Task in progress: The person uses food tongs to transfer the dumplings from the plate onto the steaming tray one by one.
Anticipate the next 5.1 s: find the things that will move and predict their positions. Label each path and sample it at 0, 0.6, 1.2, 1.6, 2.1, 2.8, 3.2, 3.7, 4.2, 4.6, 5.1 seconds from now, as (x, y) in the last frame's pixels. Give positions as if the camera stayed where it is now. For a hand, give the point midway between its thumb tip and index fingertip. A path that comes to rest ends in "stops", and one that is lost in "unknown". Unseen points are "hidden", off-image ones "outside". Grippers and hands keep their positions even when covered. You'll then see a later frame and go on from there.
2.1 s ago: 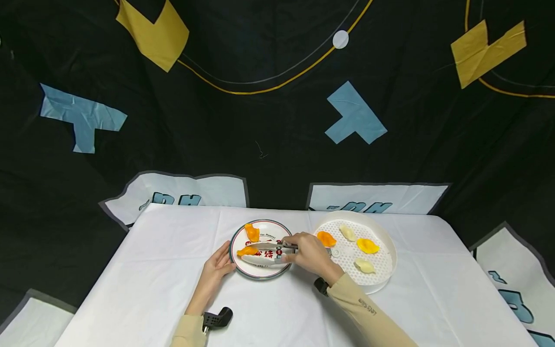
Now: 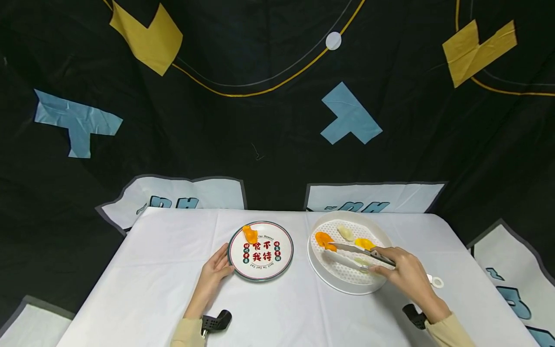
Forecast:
metal food tongs with white tips: (362, 258) (365, 263) (357, 258) (345, 250) (314, 247) (276, 248) (272, 248) (270, 248) (276, 244) (293, 243) (337, 243)
orange dumpling: (330, 248) (334, 255) (329, 261) stops
orange dumpling: (250, 234) (250, 234) (250, 234) (250, 234) (250, 234) (250, 234) (250, 234) (249, 236) (251, 234) (266, 230) (308, 227)
right hand: (364, 256) (366, 261) (361, 255) (347, 247) (314, 246) (276, 247) (271, 246) (269, 246) (275, 244) (294, 242) (336, 244)

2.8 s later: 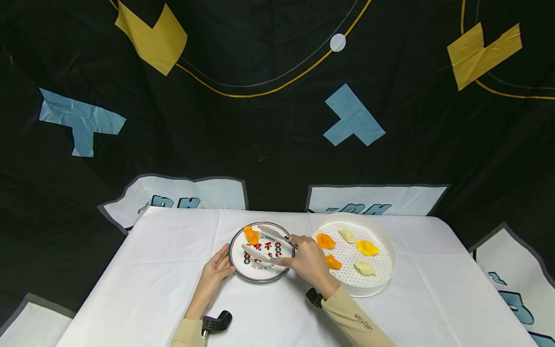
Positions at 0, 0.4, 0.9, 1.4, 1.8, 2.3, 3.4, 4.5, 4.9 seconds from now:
metal food tongs with white tips: (277, 249) (274, 249) (271, 249) (277, 245) (295, 245) (339, 245) (371, 261) (370, 263) (366, 258)
orange dumpling: (251, 235) (251, 235) (250, 236) (252, 234) (268, 231) (310, 228) (346, 243) (347, 253) (347, 253)
right hand: (278, 248) (272, 247) (270, 247) (277, 245) (295, 244) (337, 246) (373, 263) (372, 265) (368, 260)

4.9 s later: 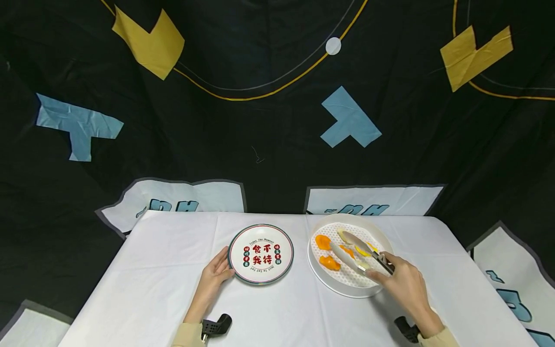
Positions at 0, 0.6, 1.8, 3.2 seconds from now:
metal food tongs with white tips: (365, 258) (349, 256) (300, 266) (292, 282)
right hand: (367, 261) (351, 256) (304, 268) (294, 286)

